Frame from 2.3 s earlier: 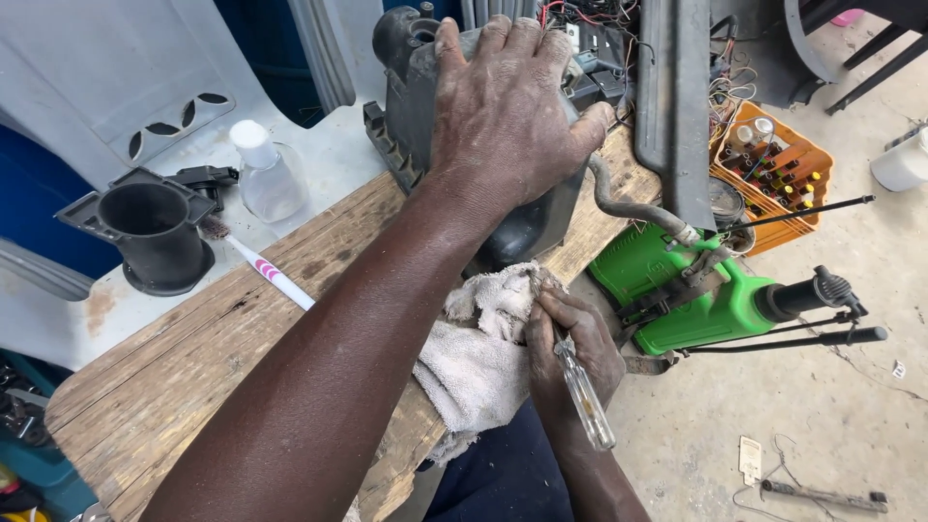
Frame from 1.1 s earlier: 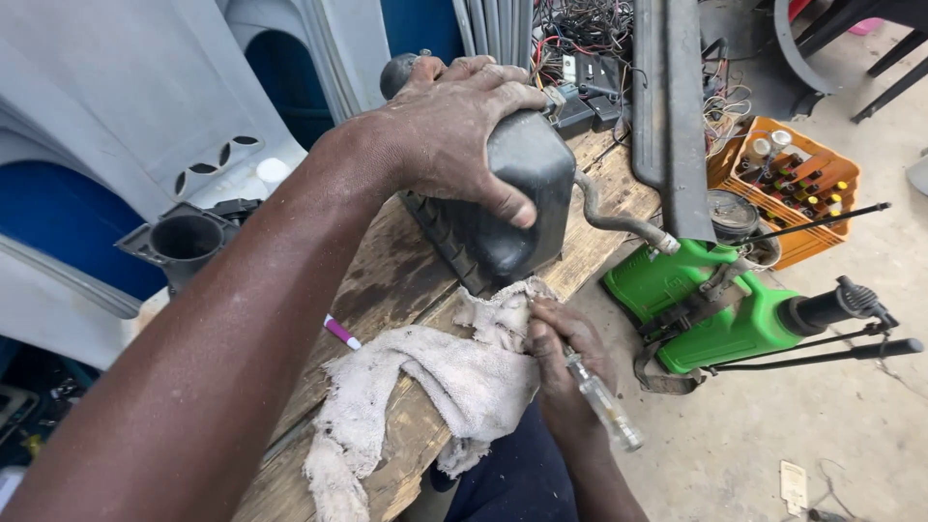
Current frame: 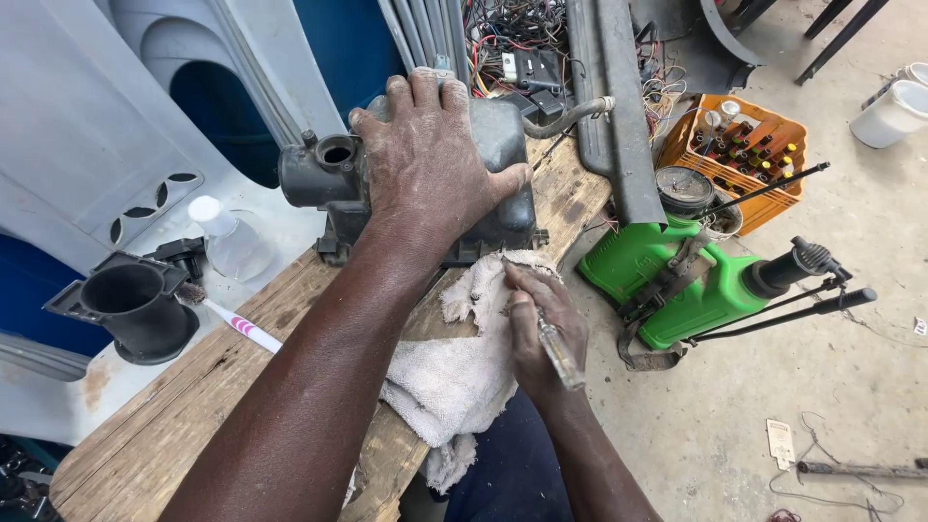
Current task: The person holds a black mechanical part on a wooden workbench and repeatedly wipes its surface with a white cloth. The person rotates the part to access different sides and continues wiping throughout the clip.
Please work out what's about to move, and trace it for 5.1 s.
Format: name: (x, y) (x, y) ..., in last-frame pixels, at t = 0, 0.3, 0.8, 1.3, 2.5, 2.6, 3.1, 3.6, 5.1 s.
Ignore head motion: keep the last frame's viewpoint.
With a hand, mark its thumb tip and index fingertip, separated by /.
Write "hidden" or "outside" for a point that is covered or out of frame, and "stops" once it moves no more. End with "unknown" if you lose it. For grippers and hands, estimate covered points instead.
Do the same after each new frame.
clear-handled screwdriver: (548, 331) (547, 334) (558, 356) (568, 331) (537, 339) (536, 334) (548, 336) (568, 322) (515, 334)
right hand: (520, 296)/(510, 266) (520, 296)/(509, 272) (537, 309)/(524, 278) (539, 289)/(529, 260) (520, 297)/(515, 271) (518, 299)/(512, 272) (523, 298)/(515, 274) (530, 285)/(513, 269) (494, 297)/(487, 271)

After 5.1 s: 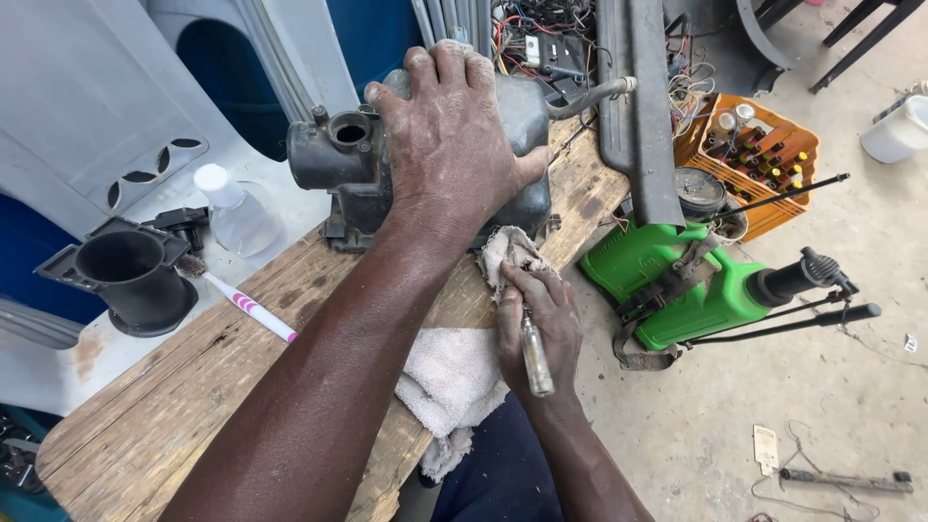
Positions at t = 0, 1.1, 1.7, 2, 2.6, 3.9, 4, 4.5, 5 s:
clear-handled screwdriver: (529, 334) (569, 229) (574, 206) (584, 209) (565, 235) (516, 324) (541, 319) (519, 318) (552, 310)
right hand: (510, 294)/(504, 266) (530, 234)/(526, 231) (528, 215)/(524, 229) (536, 212)/(523, 223) (524, 232)/(520, 235) (498, 289)/(506, 280) (509, 282)/(510, 281) (503, 285)/(502, 276) (525, 273)/(527, 264)

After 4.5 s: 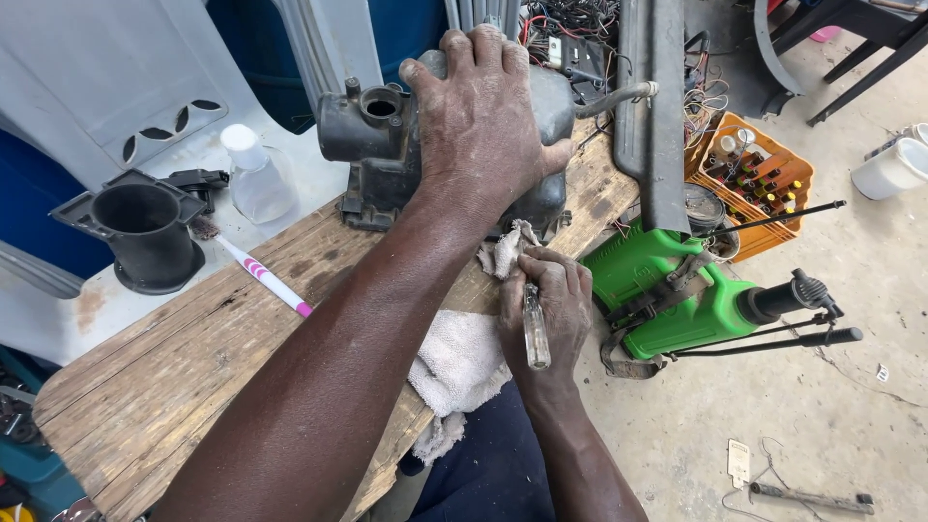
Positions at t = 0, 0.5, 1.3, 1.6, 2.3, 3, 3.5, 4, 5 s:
black plastic air filter housing: (457, 142) (460, 142) (478, 145) stops
clear-handled screwdriver: (532, 307) (562, 303) (582, 301) (571, 292) (595, 263) (593, 295) (545, 292) (576, 296) (569, 288)
left hand: (580, 144)/(498, 39) (583, 145)/(503, 33) (559, 150)/(482, 47) (560, 153)/(480, 56) (557, 149)/(499, 40) (560, 149)/(493, 33) (557, 151)/(496, 36) stops
right hand: (519, 274)/(520, 265) (540, 265)/(542, 256) (555, 265)/(552, 247) (537, 261)/(539, 235) (554, 227)/(533, 219) (568, 253)/(552, 232) (526, 260)/(522, 236) (548, 260)/(534, 240) (540, 258)/(528, 240)

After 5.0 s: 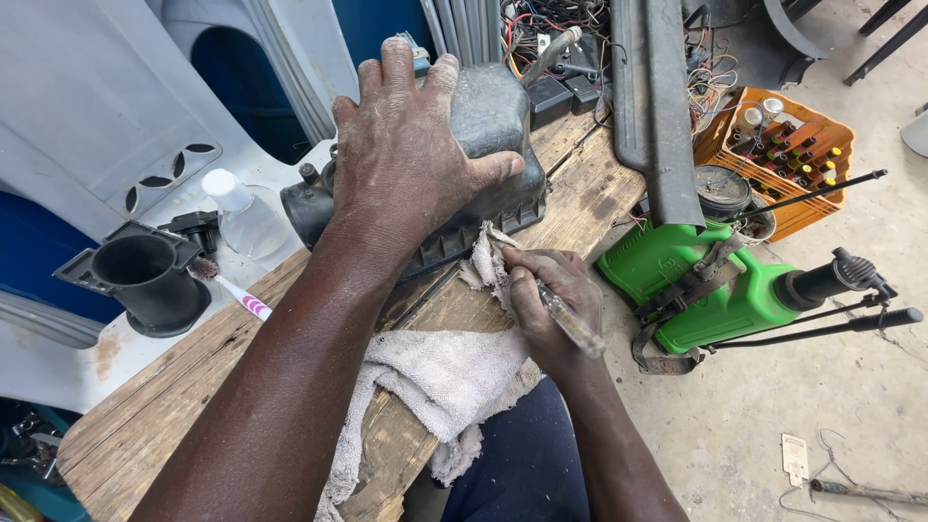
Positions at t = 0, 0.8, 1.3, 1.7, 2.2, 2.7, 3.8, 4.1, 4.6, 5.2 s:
clear-handled screwdriver: (551, 302) (539, 321) (524, 323) (508, 331) (507, 322) (553, 289) (506, 327) (505, 331) (533, 338) (585, 285)
right hand: (518, 273)/(505, 255) (510, 281)/(502, 262) (496, 282)/(492, 261) (482, 286)/(485, 261) (484, 283)/(487, 256) (514, 257)/(494, 244) (485, 284)/(484, 257) (478, 291)/(481, 258) (500, 293)/(498, 270) (546, 258)/(531, 242)

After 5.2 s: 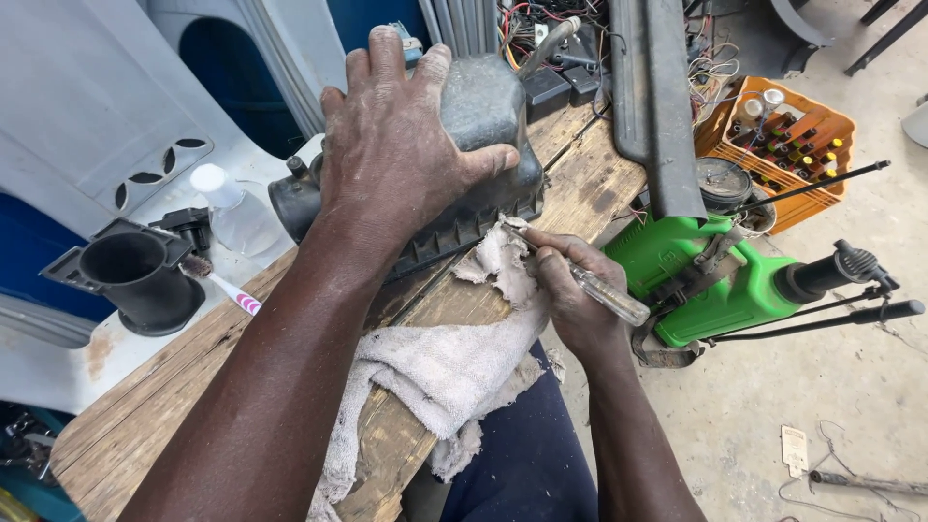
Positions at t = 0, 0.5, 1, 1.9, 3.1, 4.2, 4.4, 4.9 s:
white cloth rag: (439, 365) (438, 366) (435, 368) (426, 369) (439, 365) (431, 369) stops
clear-handled screwdriver: (584, 280) (582, 282) (527, 325) (492, 333) (536, 300) (504, 326) (479, 343) (511, 348)
right hand: (544, 252)/(529, 236) (543, 250)/(528, 234) (484, 286)/(480, 270) (467, 290)/(459, 273) (490, 270)/(475, 256) (463, 288)/(459, 269) (450, 301)/(443, 282) (464, 317)/(459, 293)

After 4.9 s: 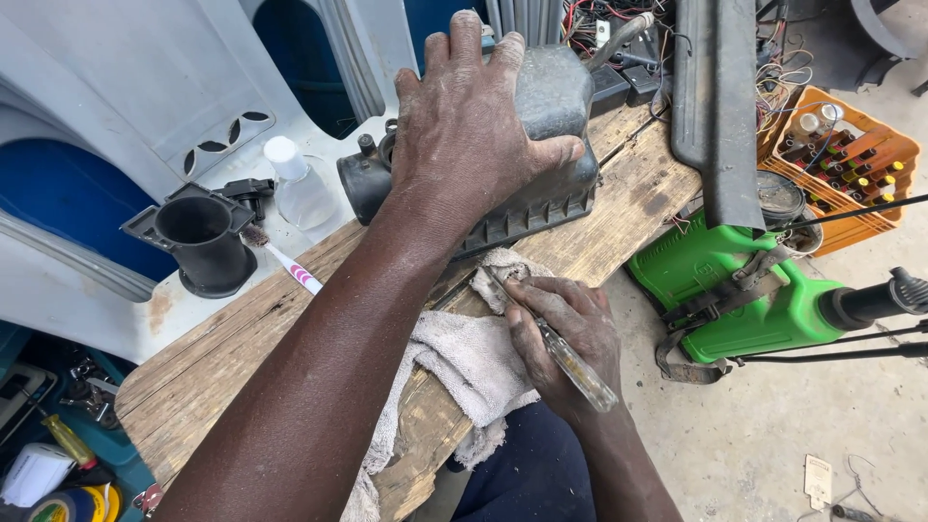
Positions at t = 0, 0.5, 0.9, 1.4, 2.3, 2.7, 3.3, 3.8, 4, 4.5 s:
clear-handled screwdriver: (557, 345) (554, 339) (529, 345) (513, 338) (512, 335) (556, 289) (556, 305) (521, 333) (536, 317) (539, 309)
left hand: (579, 149)/(509, 45) (577, 150)/(511, 49) (578, 148)/(509, 43) (573, 144)/(507, 40) (576, 143)/(507, 29) (575, 143)/(505, 33) (575, 143)/(506, 34) (577, 142)/(508, 34) (576, 144)/(508, 32) (566, 137)/(492, 29)
right hand: (512, 309)/(509, 285) (517, 303)/(515, 274) (492, 305)/(493, 277) (486, 287)/(478, 269) (487, 294)/(477, 274) (513, 259)/(495, 248) (510, 271)/(493, 263) (492, 292)/(485, 272) (494, 289)/(490, 259) (491, 291)/(491, 266)

